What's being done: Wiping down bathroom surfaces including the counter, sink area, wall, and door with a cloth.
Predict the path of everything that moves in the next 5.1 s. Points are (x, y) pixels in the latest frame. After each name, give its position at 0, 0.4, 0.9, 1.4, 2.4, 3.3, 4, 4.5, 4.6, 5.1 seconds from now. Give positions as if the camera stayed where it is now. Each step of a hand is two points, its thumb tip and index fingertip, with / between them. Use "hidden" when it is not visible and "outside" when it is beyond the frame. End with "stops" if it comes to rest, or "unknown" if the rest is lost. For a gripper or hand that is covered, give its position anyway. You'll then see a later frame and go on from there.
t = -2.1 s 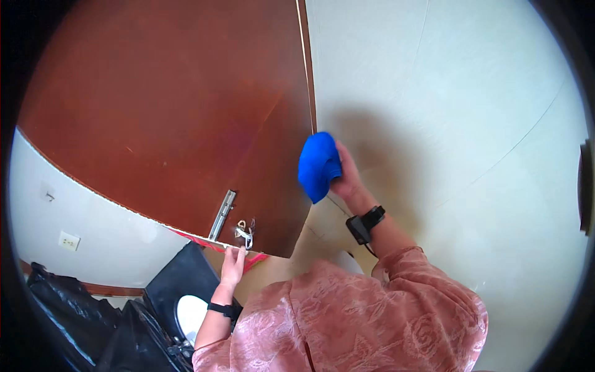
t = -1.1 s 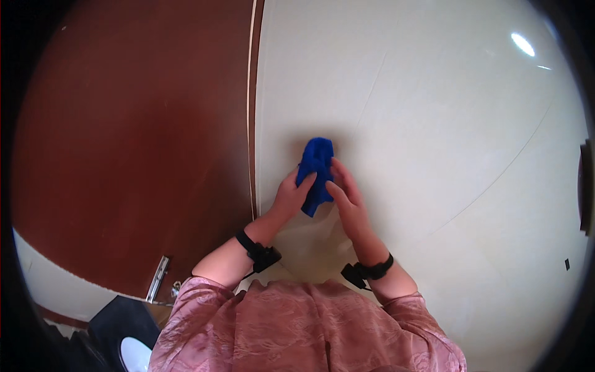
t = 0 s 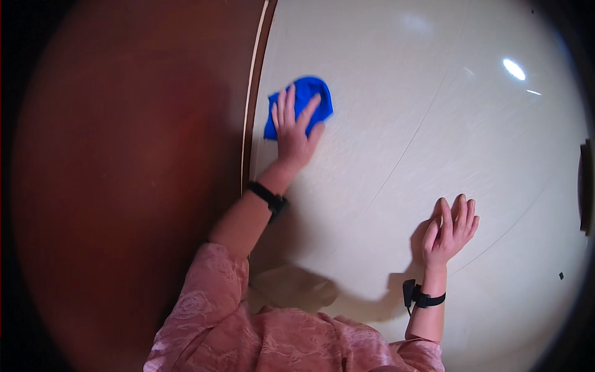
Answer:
blue cloth: (300, 106) (295, 149) (294, 62) (382, 86) (442, 50) (489, 126) (494, 173) (441, 128) (419, 108) (371, 142)
left hand: (321, 124)/(318, 99) (307, 160)/(310, 138) (317, 65)/(308, 42) (389, 106)/(405, 86) (457, 76)/(469, 63) (491, 161)/(506, 152) (493, 201)/(504, 193) (448, 154)/(462, 142) (429, 132)/(442, 119) (381, 160)/(393, 147)
right hand: (442, 220)/(443, 200) (443, 220)/(445, 198) (440, 221)/(442, 200) (431, 218)/(432, 201) (434, 222)/(438, 206) (441, 225)/(452, 209) (460, 227)/(474, 213) (449, 209)/(455, 194) (444, 206)/(450, 191) (440, 209)/(450, 194)

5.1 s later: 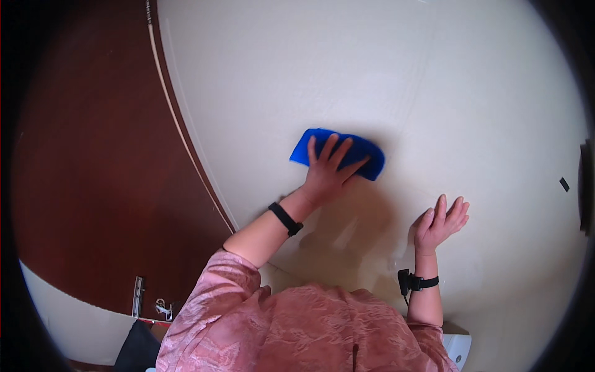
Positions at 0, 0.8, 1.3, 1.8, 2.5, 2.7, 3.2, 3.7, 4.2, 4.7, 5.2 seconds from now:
blue cloth: (338, 153) (374, 120) (339, 94) (270, 61) (237, 58) (228, 48) (237, 118) (215, 118) (195, 119) (270, 164) (222, 167)
left hand: (355, 170)/(365, 153) (392, 147)/(407, 135) (366, 123)/(373, 97) (304, 84)/(298, 56) (259, 71)/(254, 49) (248, 57)/(242, 35) (254, 125)/(242, 107) (230, 120)/(216, 110) (204, 113)/(194, 110) (286, 170)/(272, 153) (229, 169)/(226, 166)
right hand: (432, 208)/(443, 192) (440, 212)/(453, 196) (442, 212)/(456, 197) (441, 214)/(456, 200) (443, 215)/(459, 200) (443, 215)/(460, 200) (445, 214)/(462, 200) stops

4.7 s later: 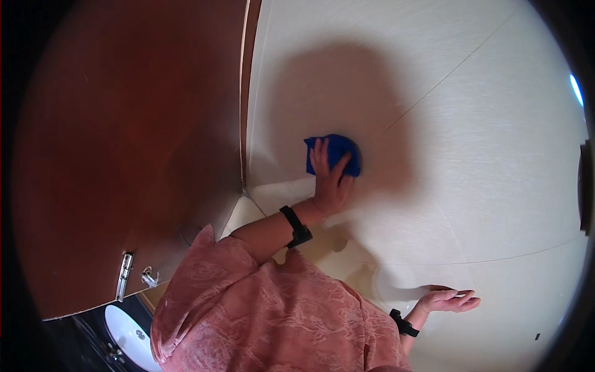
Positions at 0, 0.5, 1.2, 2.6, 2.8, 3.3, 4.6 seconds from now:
blue cloth: (333, 155) (261, 115) (301, 160) (433, 229) (436, 230) (473, 303) (486, 329)
left hand: (346, 170)/(343, 146) (270, 122)/(266, 115) (311, 161)/(302, 156) (410, 232)/(422, 219) (417, 202)/(433, 182) (411, 199)/(432, 179) unknown

